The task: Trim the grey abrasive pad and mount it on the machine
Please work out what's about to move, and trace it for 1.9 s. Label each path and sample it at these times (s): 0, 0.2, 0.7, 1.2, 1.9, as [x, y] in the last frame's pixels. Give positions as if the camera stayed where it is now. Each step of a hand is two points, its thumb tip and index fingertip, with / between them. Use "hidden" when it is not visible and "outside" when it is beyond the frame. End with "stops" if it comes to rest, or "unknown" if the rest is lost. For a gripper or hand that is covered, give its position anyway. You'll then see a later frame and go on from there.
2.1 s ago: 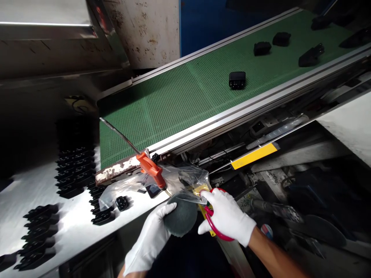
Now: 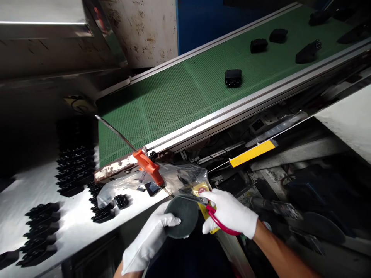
right hand: [199, 235]/[199, 199] [202, 238]/[197, 196] [202, 231]/[211, 211] [199, 230]/[203, 201] [195, 217]/[207, 206]

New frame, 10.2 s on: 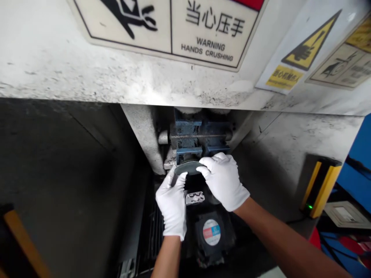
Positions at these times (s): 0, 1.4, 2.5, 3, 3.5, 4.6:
grey round abrasive pad: [188, 169] [189, 168] [192, 162] [191, 165] [191, 165] [190, 182]
left hand: [185, 172]/[180, 165] [185, 171]/[181, 168] [183, 166]/[177, 164] [181, 171]/[175, 172] [180, 175]/[176, 184] [151, 186]/[153, 177]
right hand: [201, 166]/[201, 166] [213, 195]/[206, 191] [202, 170]/[192, 166] [208, 177]/[196, 177] [207, 178]/[203, 165] [208, 182]/[204, 186]

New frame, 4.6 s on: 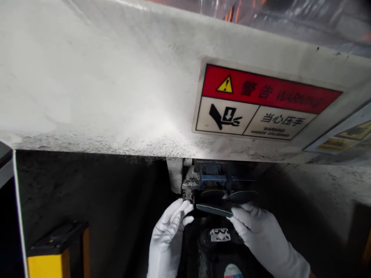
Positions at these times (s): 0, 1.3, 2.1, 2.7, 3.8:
grey round abrasive pad: [214, 211] [212, 199] [211, 197] [212, 196] [219, 190]
left hand: [180, 211]/[180, 200] [205, 204]/[199, 200] [202, 202]/[197, 197] [203, 200]/[198, 195] unknown
right hand: [234, 215]/[229, 219] [231, 197]/[230, 206] [224, 198]/[229, 208] [225, 197]/[228, 205] [222, 195]/[212, 198]

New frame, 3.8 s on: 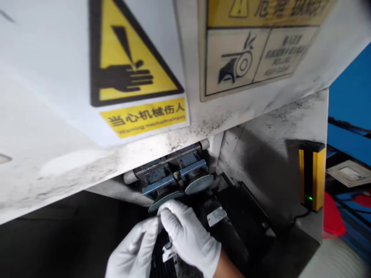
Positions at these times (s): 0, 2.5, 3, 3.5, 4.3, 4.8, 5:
grey round abrasive pad: [166, 202] [164, 221] [168, 234] [165, 212] [166, 209] stops
right hand: [163, 210]/[154, 218] [187, 211]/[184, 212] [187, 213]/[191, 219] [179, 206]/[187, 211] [183, 202]/[188, 210] [184, 197]/[190, 208] [184, 196]/[189, 206]

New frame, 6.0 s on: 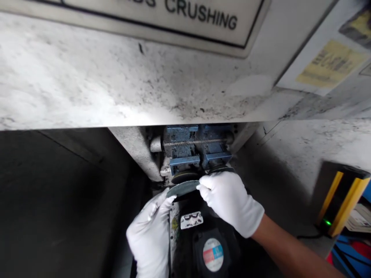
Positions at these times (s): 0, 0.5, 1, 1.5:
left hand: [174, 197]/[171, 193] [175, 189]/[171, 185] [177, 188]/[172, 183] [174, 186]/[170, 181]

